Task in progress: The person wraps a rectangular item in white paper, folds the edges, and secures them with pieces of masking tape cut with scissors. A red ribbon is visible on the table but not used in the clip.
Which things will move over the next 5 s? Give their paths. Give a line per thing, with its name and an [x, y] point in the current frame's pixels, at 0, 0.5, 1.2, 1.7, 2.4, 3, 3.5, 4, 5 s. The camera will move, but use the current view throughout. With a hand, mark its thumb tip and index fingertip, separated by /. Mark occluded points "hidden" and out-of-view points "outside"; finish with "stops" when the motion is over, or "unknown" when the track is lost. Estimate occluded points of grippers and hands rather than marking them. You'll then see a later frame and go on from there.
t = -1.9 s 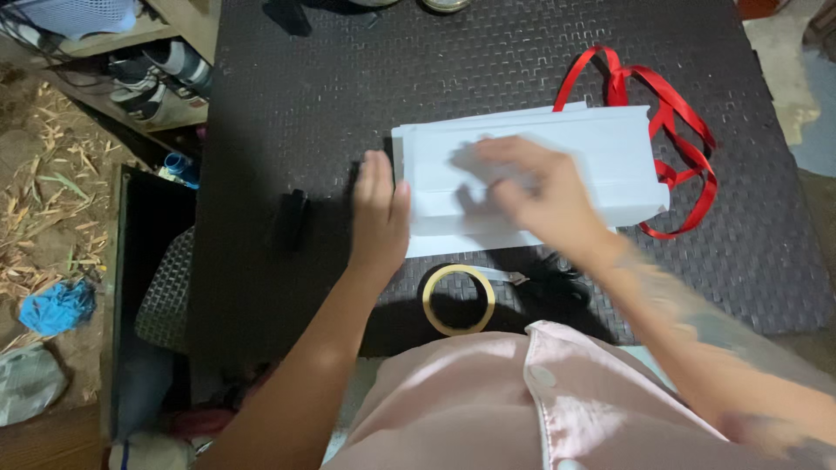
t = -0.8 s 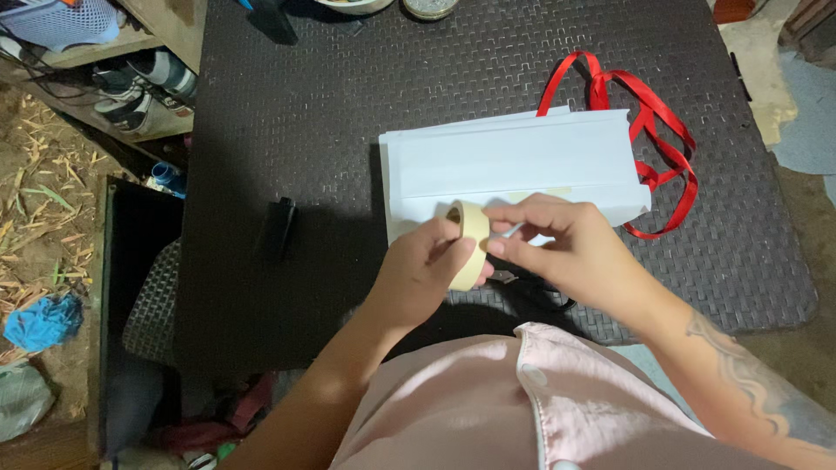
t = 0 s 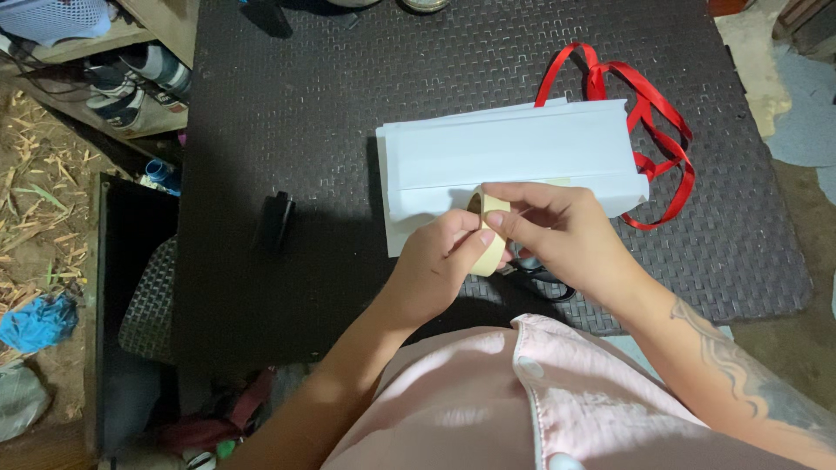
roll of masking tape: [489, 232] [492, 233] [478, 235] [477, 244] [463, 247] [465, 240] [457, 240] [463, 244] [409, 291]
black-handled scissors: [521, 273] [521, 273] [521, 273] [521, 273] [512, 266] [529, 274] [614, 193] [552, 207] [543, 261]
left hand: [486, 232]/[497, 235] [493, 239]/[501, 239] [496, 235]/[474, 186] [500, 213]/[499, 201] [473, 225]/[468, 208] [475, 219]/[471, 197] [463, 218]/[464, 196] [469, 220]/[473, 197] [441, 301]/[454, 260]
right hand: [495, 220]/[483, 193] [508, 205]/[502, 203] [488, 197]/[492, 195] [501, 188]/[507, 188] [538, 288]/[520, 262] [586, 291]/[547, 247] [642, 248]/[625, 203] [578, 253]/[555, 205] [565, 281]/[552, 242]

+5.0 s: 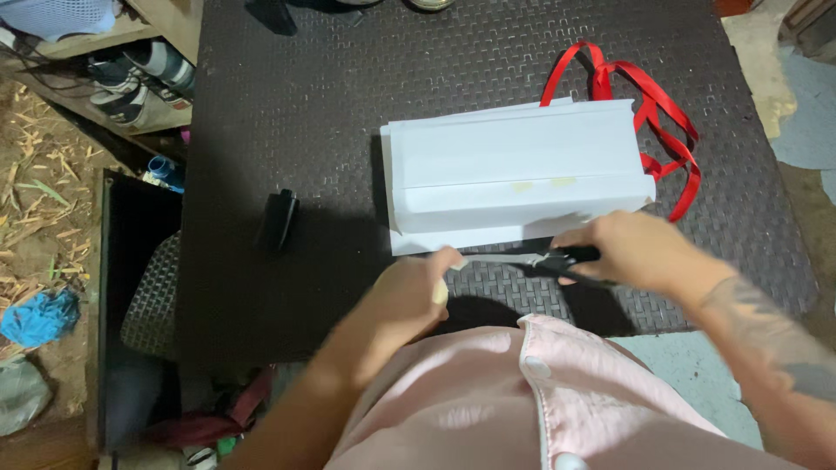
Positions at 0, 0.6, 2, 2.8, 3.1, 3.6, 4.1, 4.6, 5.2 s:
box wrapped in white paper: [520, 167] [520, 167] [492, 170] [490, 168] [488, 169] [488, 169] [486, 168] [488, 165] [495, 167]
black-handled scissors: [546, 261] [519, 278] stops
small piece of masking tape: [458, 262] [369, 193] [372, 166] [386, 170] [385, 171] [388, 172] [387, 173] [387, 172] [392, 183]
left hand: [443, 300]/[457, 259] [398, 218]/[375, 201] [366, 170]/[376, 169] [380, 168]/[395, 171] [383, 169]/[396, 176] [394, 170]/[384, 188] [396, 170]/[385, 190] [396, 169]/[387, 193] [387, 175]/[392, 203]
right hand: [568, 281]/[555, 242] [549, 295]/[546, 268] [409, 230]/[391, 180] stops

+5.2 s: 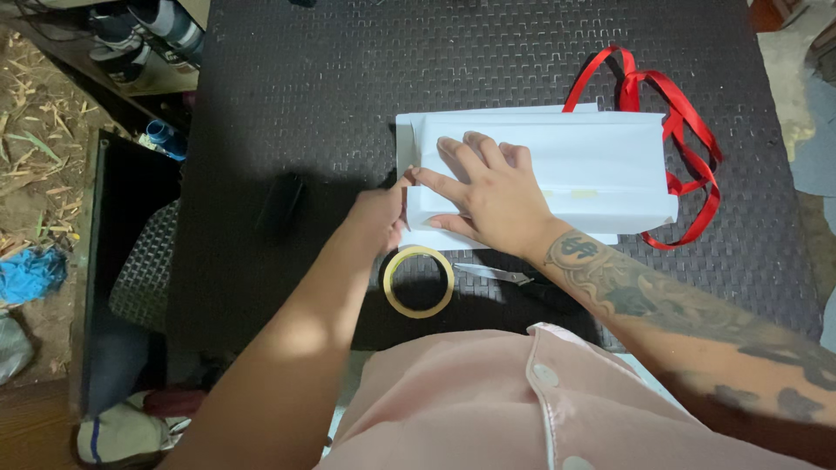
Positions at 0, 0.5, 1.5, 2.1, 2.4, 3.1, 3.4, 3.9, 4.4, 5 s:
box wrapped in white paper: [538, 171] [547, 172] [556, 179] [551, 177] [549, 174] [552, 174] [549, 178] [540, 149] [528, 162] [517, 169]
left hand: [406, 165]/[408, 195] [435, 178]/[417, 145] [427, 166]/[405, 145] [445, 174]/[427, 136] [420, 163]/[400, 136] [440, 128]/[424, 114] [434, 127]/[426, 118] [406, 131]/[424, 134] [386, 146]/[359, 130] [379, 146]/[384, 166]
right hand: [432, 225]/[416, 172] [590, 146]/[634, 108] [689, 160]/[681, 164] [650, 172]/[680, 144] [664, 167]/[676, 156] [650, 121]/[659, 116] [664, 116]/[647, 134] [679, 127]/[625, 148] [678, 139]/[667, 148] [635, 153]/[640, 176]

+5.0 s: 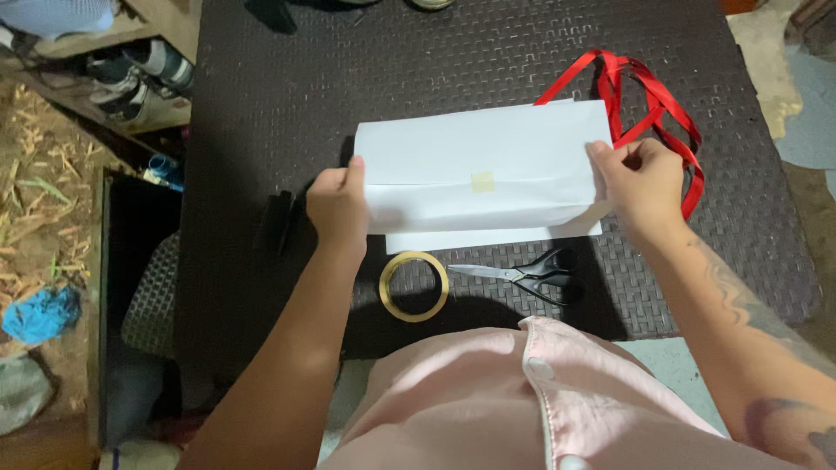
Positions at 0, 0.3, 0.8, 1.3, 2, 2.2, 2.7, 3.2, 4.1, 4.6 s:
roll of masking tape: [414, 286] [414, 286] [414, 286] [414, 286] [414, 286] [414, 286] [413, 285] [478, 234] [478, 237] [477, 262]
left hand: [354, 159]/[362, 178] [356, 172]/[361, 185] [370, 158]/[368, 133] [383, 167]/[355, 142] [366, 164]/[352, 142] [369, 167]/[350, 136] [444, 322]/[443, 296] [484, 252]/[453, 203] [494, 266]/[474, 208] [498, 265]/[486, 215]
right hand: [599, 143]/[607, 164] [597, 143]/[598, 163] [589, 149]/[604, 109] [565, 156]/[591, 119] [592, 144]/[588, 133] [588, 155]/[616, 115] [520, 239]/[513, 232] [509, 224]/[498, 192] [503, 217]/[507, 223] [508, 226]/[510, 224]

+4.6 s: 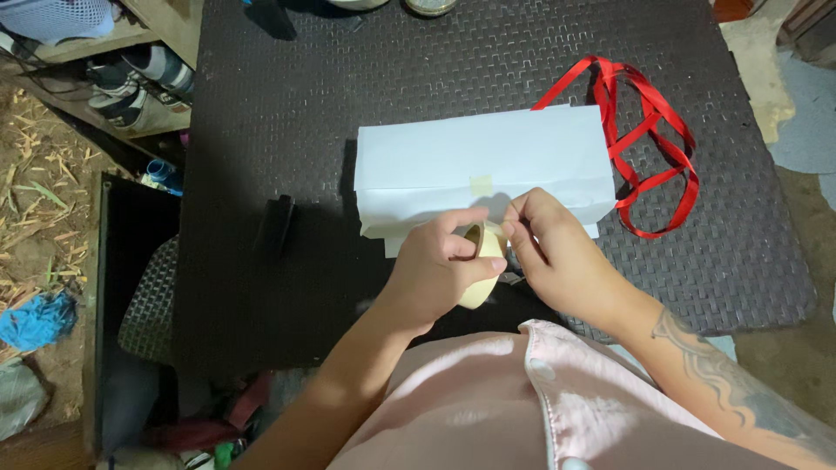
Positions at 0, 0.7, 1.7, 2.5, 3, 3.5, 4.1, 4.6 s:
roll of masking tape: [479, 264] [467, 283] [464, 263] [473, 270] [467, 270] [463, 277] stops
black-handled scissors: [517, 279] [517, 279] [602, 233] [560, 239] [547, 236] [543, 241] [536, 246] [529, 245]
left hand: [500, 267]/[489, 217] [478, 257]/[471, 243] [462, 233]/[465, 220] [475, 239]/[479, 221] [470, 242]/[474, 223] [468, 248]/[468, 230] stops
right hand: [510, 228]/[512, 226] [552, 268]/[543, 265] [628, 286]/[619, 235] [587, 278]/[565, 237] [577, 267]/[556, 231] [575, 272]/[555, 239] [565, 269]/[550, 243] [549, 273]/[541, 238]

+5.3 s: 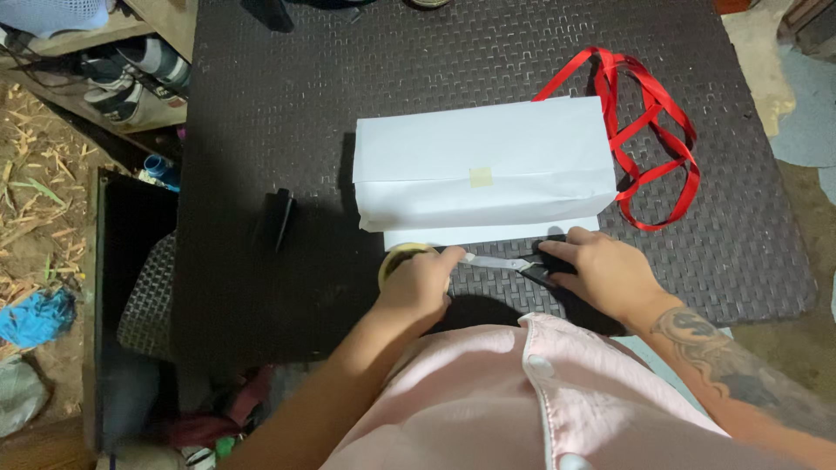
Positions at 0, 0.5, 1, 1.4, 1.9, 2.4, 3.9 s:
box wrapped in white paper: [482, 163] [482, 163] [482, 163] [481, 167] [464, 171] stops
small piece of masking tape: [466, 257] [511, 213] [512, 206] [647, 126] [622, 146] [597, 164] [590, 154]
left hand: [443, 289]/[461, 259] [501, 217]/[504, 221] [508, 210]/[512, 210] [448, 199]/[437, 156] [435, 183]/[410, 149] [563, 233]/[593, 183] [570, 214]/[596, 187]
right hand: [556, 282]/[547, 247] [530, 210]/[520, 195] [520, 204]/[522, 206] [612, 148]/[646, 115] [589, 162]/[623, 143] [593, 173]/[591, 163] [596, 148]/[586, 152]

